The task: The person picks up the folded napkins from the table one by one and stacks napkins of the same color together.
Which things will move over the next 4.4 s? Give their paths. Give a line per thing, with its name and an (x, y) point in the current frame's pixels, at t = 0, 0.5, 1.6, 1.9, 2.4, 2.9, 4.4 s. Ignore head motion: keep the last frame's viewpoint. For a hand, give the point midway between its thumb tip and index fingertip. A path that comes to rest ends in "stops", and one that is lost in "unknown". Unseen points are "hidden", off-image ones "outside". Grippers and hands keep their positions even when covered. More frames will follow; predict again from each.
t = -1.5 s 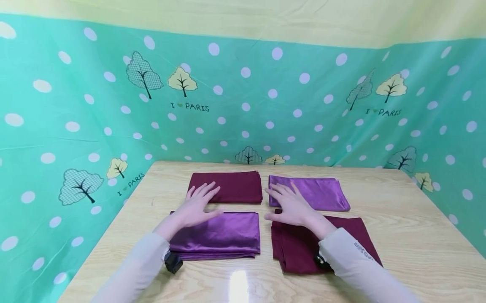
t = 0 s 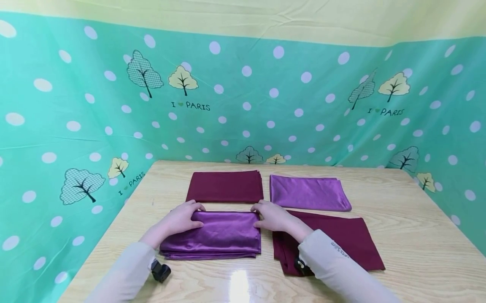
purple satin napkin: (214, 235) (215, 235) (228, 227) (228, 222) (234, 209) (243, 199) (282, 189)
left hand: (200, 220) (198, 223) (196, 215) (197, 209) (202, 198) (206, 189) (245, 176)
right hand: (249, 219) (249, 220) (259, 206) (261, 199) (269, 189) (279, 182) (318, 173)

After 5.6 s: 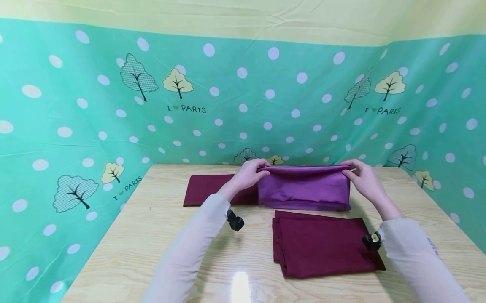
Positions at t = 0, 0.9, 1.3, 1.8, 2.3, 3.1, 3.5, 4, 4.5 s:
left hand: (269, 171) (275, 169) (273, 170) (271, 172) (270, 175) (272, 179) stops
right hand: (341, 167) (346, 168) (344, 170) (342, 172) (340, 171) (341, 171) (341, 176) (341, 180) (346, 185)

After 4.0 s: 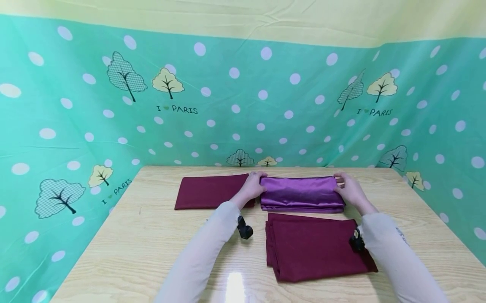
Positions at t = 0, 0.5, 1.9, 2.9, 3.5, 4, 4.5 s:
burgundy napkin: (317, 246) (317, 246) (317, 246) (317, 247) (317, 247) (311, 246) (299, 241)
left hand: (264, 182) (263, 183) (274, 217) (278, 229) (278, 229) (272, 230) (257, 226)
right hand: (334, 181) (339, 186) (342, 212) (337, 226) (337, 227) (335, 221) (323, 217)

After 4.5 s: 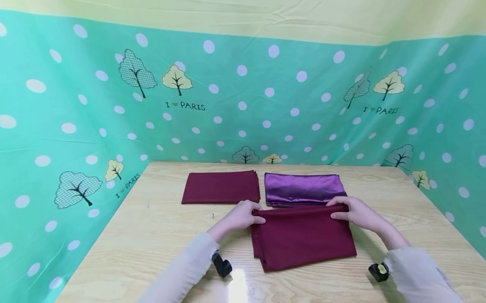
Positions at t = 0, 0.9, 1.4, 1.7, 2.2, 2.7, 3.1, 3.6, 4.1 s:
burgundy napkin: (303, 237) (274, 223) (257, 216) (248, 212) (238, 205) (228, 194) (225, 189) (221, 184) (221, 181)
left hand: (262, 221) (236, 206) (219, 198) (210, 194) (200, 185) (191, 175) (187, 168) (185, 163) (187, 160)
right hand: (327, 213) (302, 202) (286, 194) (279, 191) (269, 185) (260, 176) (254, 171) (250, 167) (249, 163)

